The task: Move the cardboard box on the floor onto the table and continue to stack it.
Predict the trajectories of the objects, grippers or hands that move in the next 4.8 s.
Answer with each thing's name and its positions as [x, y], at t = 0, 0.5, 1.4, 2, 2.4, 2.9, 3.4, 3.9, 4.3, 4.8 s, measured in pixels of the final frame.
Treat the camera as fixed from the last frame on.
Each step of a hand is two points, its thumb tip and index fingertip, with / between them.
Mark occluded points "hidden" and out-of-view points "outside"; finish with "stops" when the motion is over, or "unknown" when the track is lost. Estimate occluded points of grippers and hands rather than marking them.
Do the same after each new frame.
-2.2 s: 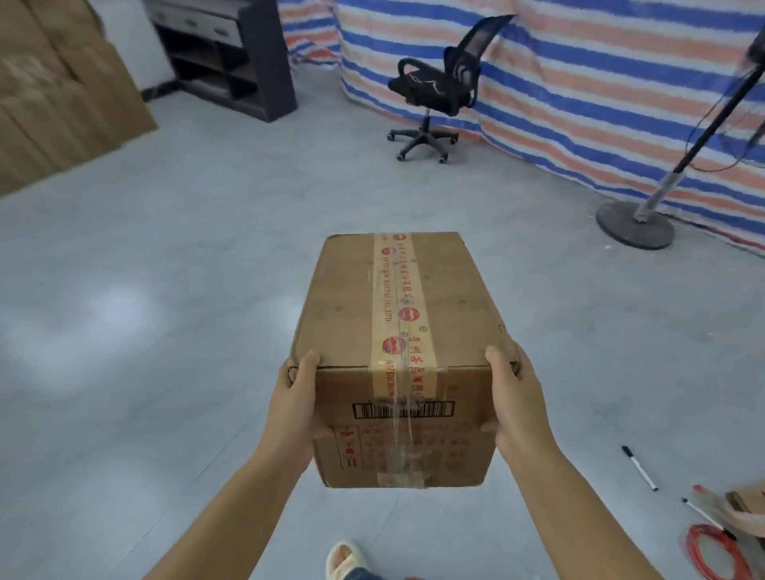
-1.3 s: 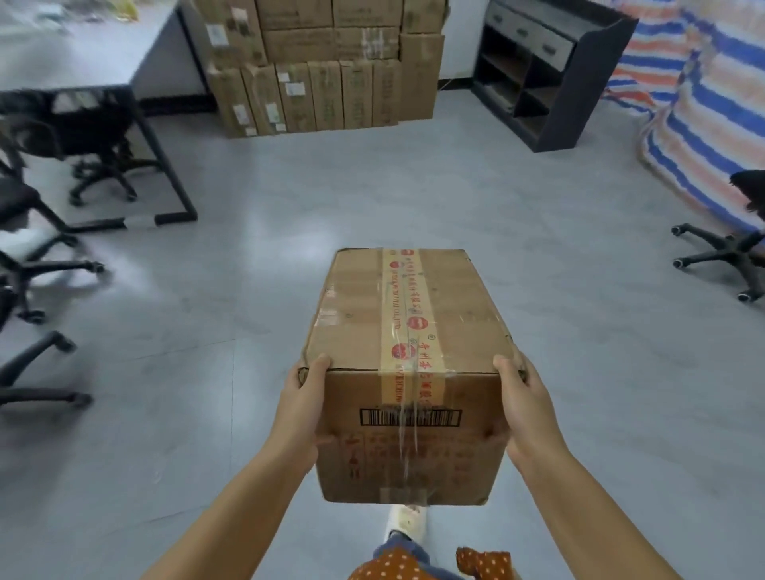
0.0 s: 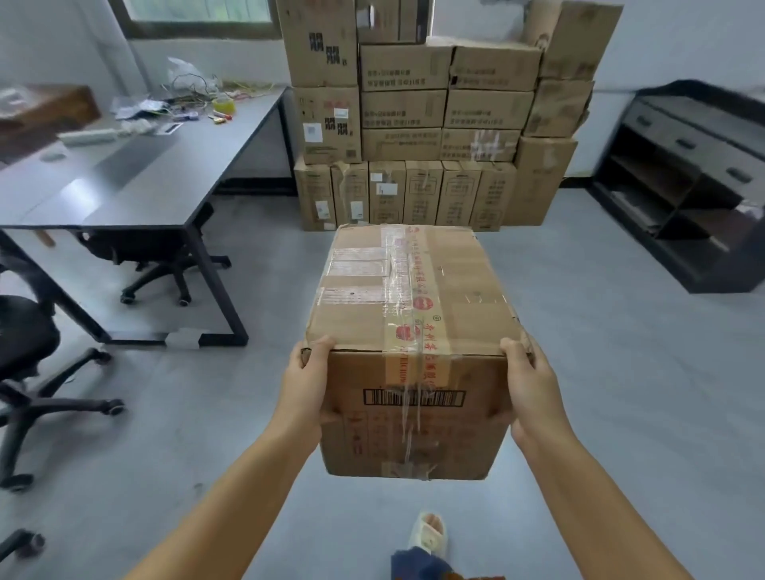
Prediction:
sealed cardboard box with red-printed tape and barcode: [412, 349] [431, 178] [449, 11] outside outside outside [456, 1] stops
left hand: [330, 334]/[332, 337] [378, 151]/[375, 158] outside outside outside outside outside outside [429, 10]/outside [454, 55]/[459, 55]
right hand: [504, 340]/[498, 323] [497, 150]/[500, 147] outside outside outside outside outside outside [479, 1]/[486, 1] [495, 56]/[508, 69]

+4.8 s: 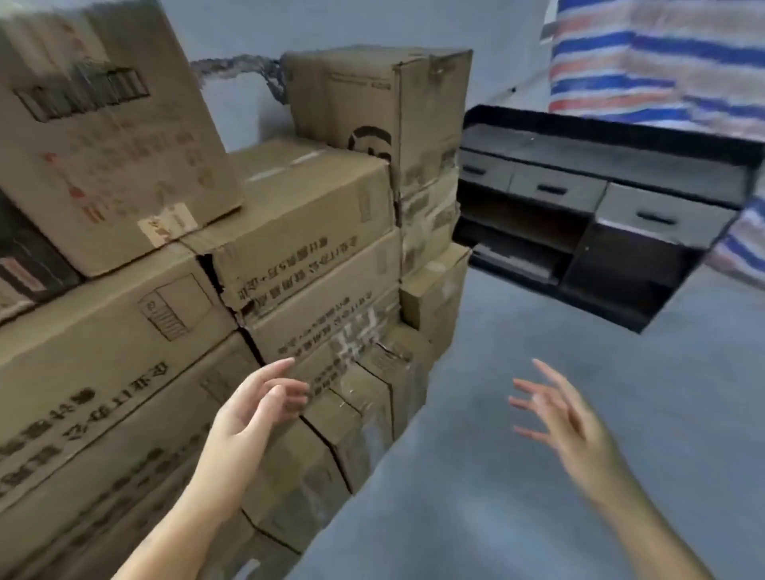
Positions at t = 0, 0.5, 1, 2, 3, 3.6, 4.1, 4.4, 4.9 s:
left hand: [281, 382]/[299, 363] outside outside unknown
right hand: [548, 407]/[530, 359] outside unknown

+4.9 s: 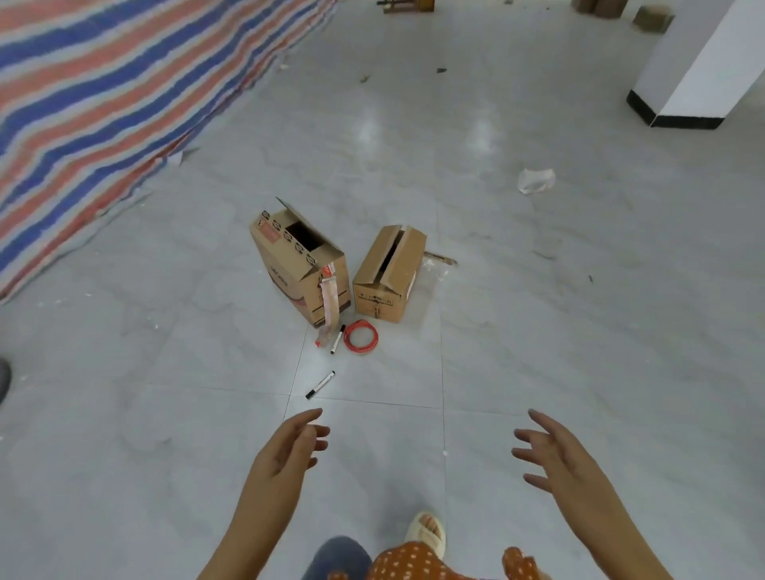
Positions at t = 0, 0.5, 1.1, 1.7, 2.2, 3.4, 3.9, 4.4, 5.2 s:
small plain cardboard box with loose flaps: [390, 273] [390, 273] [390, 273] [391, 275] [392, 224] [252, 154] [310, 429] outside hidden
left hand: [306, 429]/[326, 415] [334, 245]/[343, 244] [368, 244]/[367, 247] [370, 277]/[369, 279] [371, 210]/[366, 218] [300, 154]/[281, 173] [446, 474]/[417, 513] outside unknown
right hand: [526, 421]/[522, 409] [472, 261]/[470, 255] [411, 257]/[412, 260] [402, 277]/[406, 275] [415, 197]/[413, 199] [319, 95]/[302, 94] [363, 310]/[323, 313] outside unknown

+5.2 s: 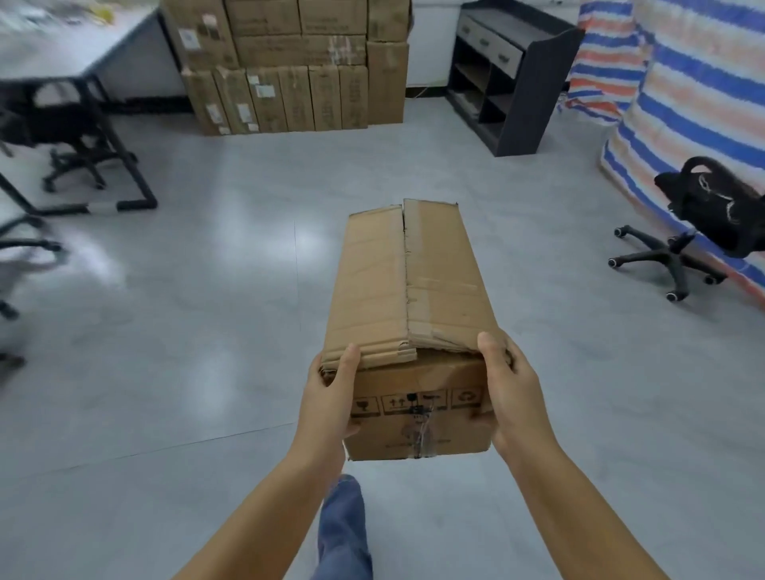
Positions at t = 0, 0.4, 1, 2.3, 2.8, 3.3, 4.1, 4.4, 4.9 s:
small plain cardboard box with loose flaps: [415, 332] [350, 204] [346, 114] outside outside outside outside stops
left hand: [354, 340]/[350, 342] [300, 192]/[298, 199] [314, 99]/[313, 110] outside outside outside outside outside outside
right hand: [486, 328]/[481, 318] [399, 191]/[402, 196] [379, 95]/[377, 102] outside outside outside outside outside outside

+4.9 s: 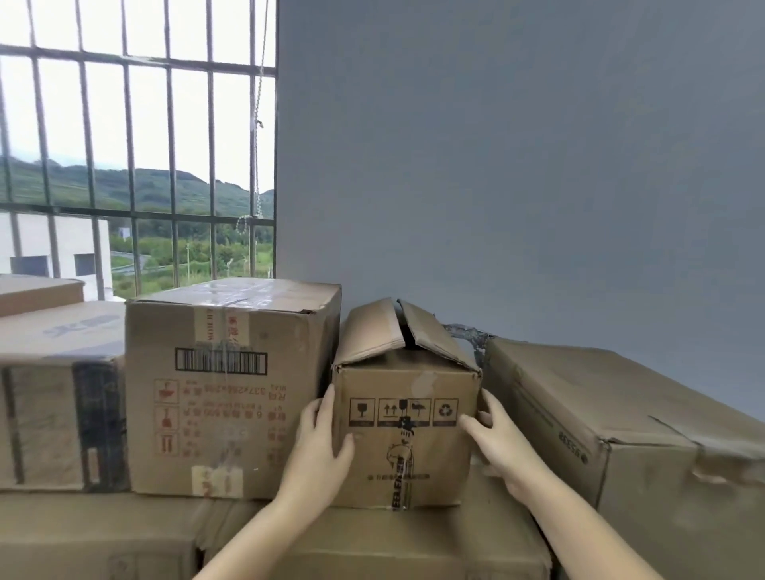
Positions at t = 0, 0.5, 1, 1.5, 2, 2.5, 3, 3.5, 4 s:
small plain cardboard box with loose flaps: [404, 409] [399, 456] [399, 456] hidden hidden hidden hidden hidden hidden
left hand: [351, 428]/[328, 376] outside outside unknown
right hand: [459, 407]/[476, 379] outside unknown

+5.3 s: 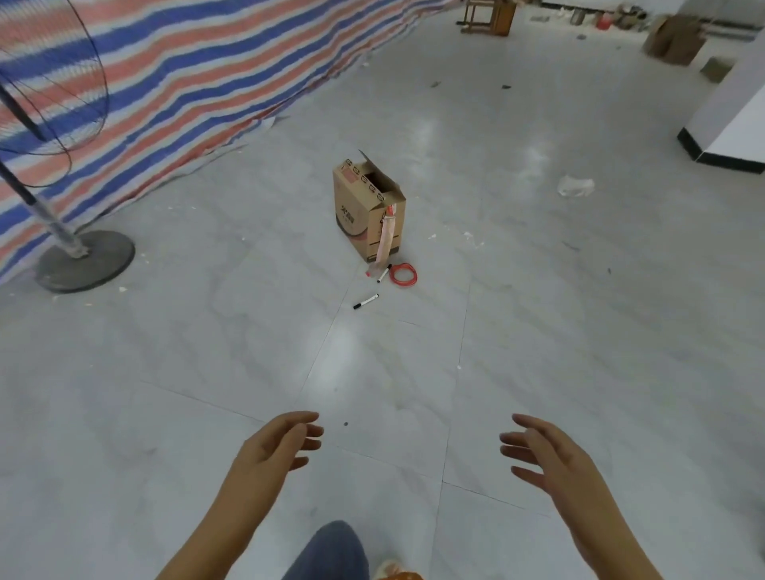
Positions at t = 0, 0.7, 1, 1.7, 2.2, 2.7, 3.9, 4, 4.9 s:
tall cardboard box with red labels and dangling tape: [368, 209] [368, 209] [368, 209] [368, 209] [368, 209] [367, 210] [344, 125] [361, 133] [601, 313]
left hand: [299, 425]/[321, 420] [373, 184]/[385, 182] [391, 166]/[400, 165] [390, 149]/[395, 151] [373, 190]/[370, 196] [372, 206]/[367, 209] [399, 81]/[397, 79] [421, 86]/[419, 84] [723, 250]/[723, 275]
right hand: [527, 433]/[508, 420] [493, 202]/[483, 200] [491, 164]/[483, 166] [447, 134]/[442, 136] [408, 178]/[412, 183] [391, 199]/[391, 202] [385, 71]/[377, 75] [396, 71]/[388, 78] [604, 220]/[587, 243]

